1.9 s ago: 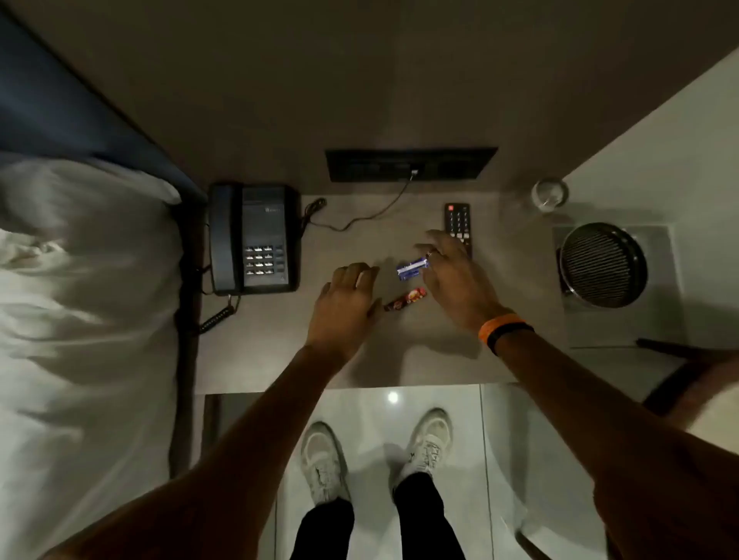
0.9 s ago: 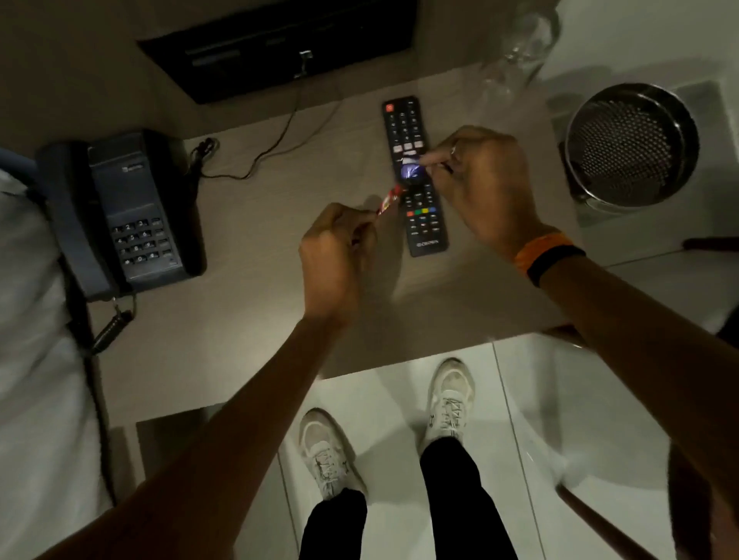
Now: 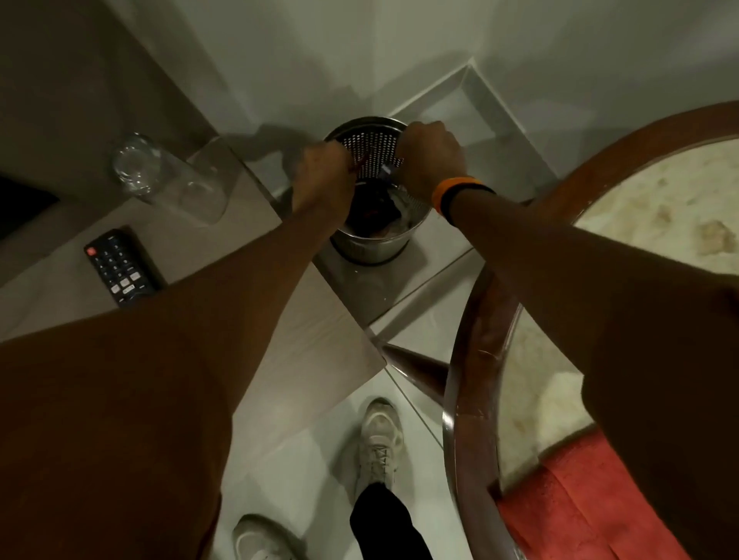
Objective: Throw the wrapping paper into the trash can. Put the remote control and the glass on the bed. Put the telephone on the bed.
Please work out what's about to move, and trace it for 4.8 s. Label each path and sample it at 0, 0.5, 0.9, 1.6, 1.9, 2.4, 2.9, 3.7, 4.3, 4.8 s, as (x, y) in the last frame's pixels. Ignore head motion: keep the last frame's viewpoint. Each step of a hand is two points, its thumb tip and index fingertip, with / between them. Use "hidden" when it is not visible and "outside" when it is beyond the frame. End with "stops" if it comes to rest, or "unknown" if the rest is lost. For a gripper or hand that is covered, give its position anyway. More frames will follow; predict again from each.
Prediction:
black remote control: (129, 283) (129, 283) (142, 303) outside outside hidden outside hidden hidden hidden
clear drinking glass: (170, 179) (170, 179) (180, 178) outside outside outside outside outside stops
left hand: (349, 168)/(343, 168) (256, 220)/(239, 193) (165, 301)/(99, 285) outside outside outside outside outside outside outside
right hand: (390, 172)/(408, 145) (339, 191)/(342, 155) (174, 229)/(184, 164) outside outside unknown

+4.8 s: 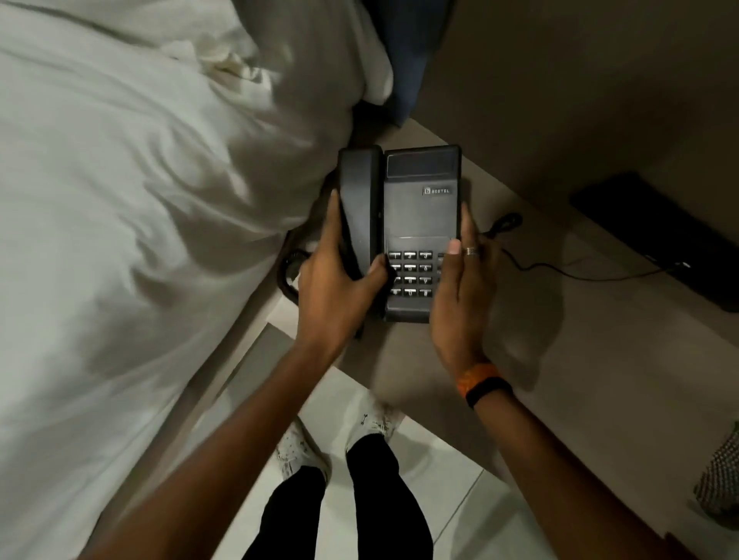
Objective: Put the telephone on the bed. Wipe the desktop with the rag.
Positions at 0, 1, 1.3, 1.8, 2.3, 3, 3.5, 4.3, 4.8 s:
black corded telephone: (400, 231) (7, 146) (0, 143) outside outside outside outside outside hidden
red cloth rag: hidden hidden hidden hidden outside outside outside (346, 346) (419, 225)
left hand: (382, 259)/(326, 191) outside outside (309, 298)/(260, 217) (586, 514)/(592, 429) outside outside (293, 357)/(297, 316) (382, 230)/(385, 187)
right hand: (454, 242)/(466, 207) outside outside (339, 289)/(386, 227) (593, 511)/(675, 511) outside outside (332, 368)/(329, 327) (411, 240)/(414, 207)

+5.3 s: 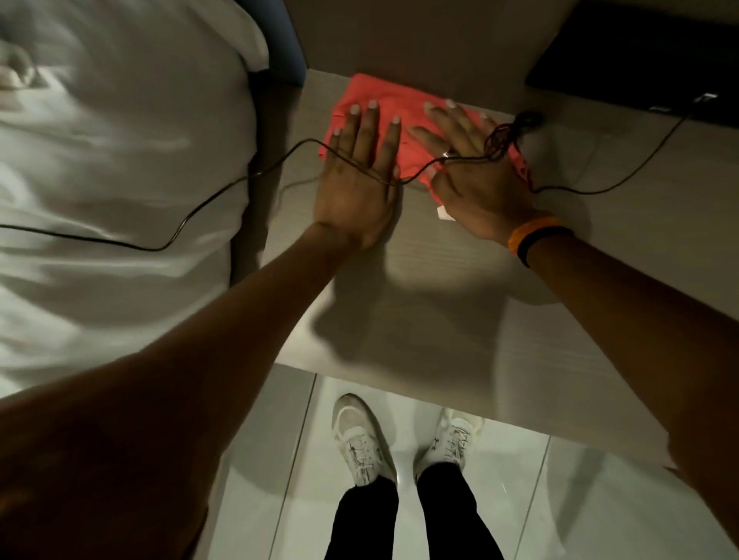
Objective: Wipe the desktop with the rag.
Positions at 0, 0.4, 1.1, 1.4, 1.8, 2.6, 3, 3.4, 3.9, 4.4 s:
red cloth rag: (421, 136) (437, 292) (518, 296) (568, 192) (677, 188) (630, 422) outside outside outside (605, 464)
left hand: (395, 172)/(383, 117) (398, 330)/(392, 279) (479, 330)/(458, 286) (522, 231)/(504, 181) (615, 213)/(605, 168) (562, 466)/(569, 421) (694, 322)/(692, 275) outside (690, 425)/(702, 403) (566, 464)/(591, 445)
right hand: (434, 177)/(422, 153) (434, 322)/(416, 281) (515, 306)/(486, 274) (551, 212)/(527, 174) (642, 212)/(626, 171) (633, 454)/(603, 419) (727, 311)/(708, 268) outside (737, 449)/(724, 399) (637, 496)/(614, 461)

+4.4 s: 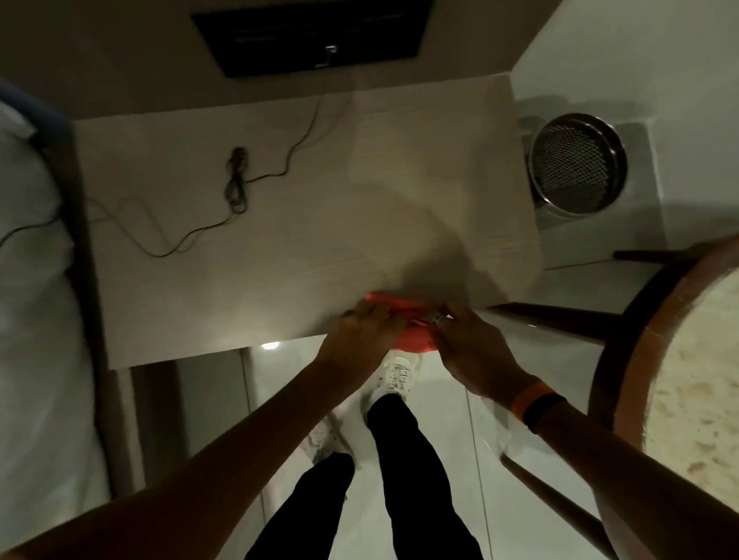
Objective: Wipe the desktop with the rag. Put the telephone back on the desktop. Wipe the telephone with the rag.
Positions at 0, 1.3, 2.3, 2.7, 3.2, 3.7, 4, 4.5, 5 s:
black corded telephone: hidden outside outside (138, 196) (142, 177) (111, 153) (107, 152) (73, 170) (73, 170)
red cloth rag: (409, 322) (325, 285) (325, 285) (325, 285) (325, 285) (325, 285) (325, 285) (324, 288) (269, 276)
left hand: (387, 337)/(404, 316) outside outside (162, 239)/(83, 185) (155, 203)/(94, 167) (111, 159)/(68, 128) (113, 154)/(49, 122) (285, 296)/(286, 266) (243, 289)/(252, 270)
right hand: (438, 334)/(423, 320) outside outside (212, 214)/(227, 171) (210, 201)/(215, 170) (179, 178)/(190, 141) (175, 172)/(191, 138) (322, 272)/(305, 251) (285, 276)/(276, 259)

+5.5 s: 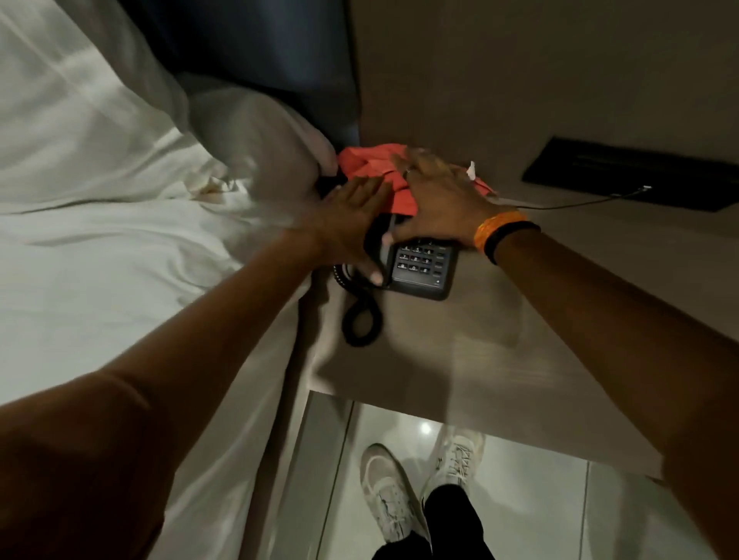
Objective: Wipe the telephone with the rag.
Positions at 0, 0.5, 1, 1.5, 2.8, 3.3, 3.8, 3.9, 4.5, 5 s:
red cloth rag: (398, 177) (407, 194) (391, 254) (429, 198) (437, 270) (427, 323) (544, 403) (557, 409) (555, 391) (555, 391)
left hand: (376, 277)/(381, 179) (373, 291)/(377, 206) (370, 281)/(370, 274) (434, 219)/(431, 195) (406, 279)/(404, 268) (438, 332)/(423, 308) (513, 384)/(502, 346) (527, 397)/(519, 343) (495, 375)/(465, 326) outside
right hand: (389, 243)/(398, 156) (383, 276)/(394, 181) (387, 279)/(380, 256) (449, 235)/(453, 192) (422, 302)/(420, 264) (437, 337)/(425, 308) (587, 372)/(577, 376) (616, 375)/(606, 368) (519, 369)/(527, 322) (20, 382)/outside

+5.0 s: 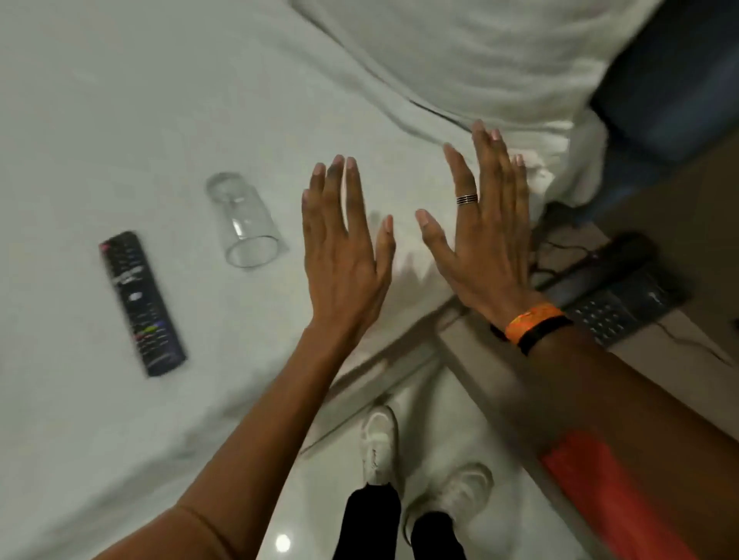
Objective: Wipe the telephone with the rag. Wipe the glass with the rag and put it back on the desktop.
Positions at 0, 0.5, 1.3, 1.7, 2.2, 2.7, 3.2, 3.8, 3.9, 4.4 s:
clear drinking glass: (242, 221) (217, 213) (587, 337) (579, 423) (618, 448) (645, 463) (658, 449) (640, 440) (651, 459) (647, 445)
red cloth rag: (612, 502) (612, 502) (612, 502) (605, 501) (588, 434) (603, 449) (619, 442) (595, 444) (617, 450) (605, 450)
left hand: (369, 215)/(329, 170) (220, 228)/(204, 204) (595, 351)/(572, 307) (581, 424)/(573, 398) (638, 435)/(631, 440) (677, 455)/(656, 439) (670, 437)/(667, 437) (663, 439)/(644, 426) (663, 446)/(646, 436) (655, 428)/(656, 427)
right hand: (416, 205)/(447, 145) (234, 210)/(244, 181) (581, 368)/(617, 331) (591, 493)/(590, 454) (668, 456)/(673, 438) (693, 462)/(656, 439) (700, 464)/(676, 445) (697, 469)/(678, 448) (717, 466)/(680, 441) (686, 471)/(670, 453)

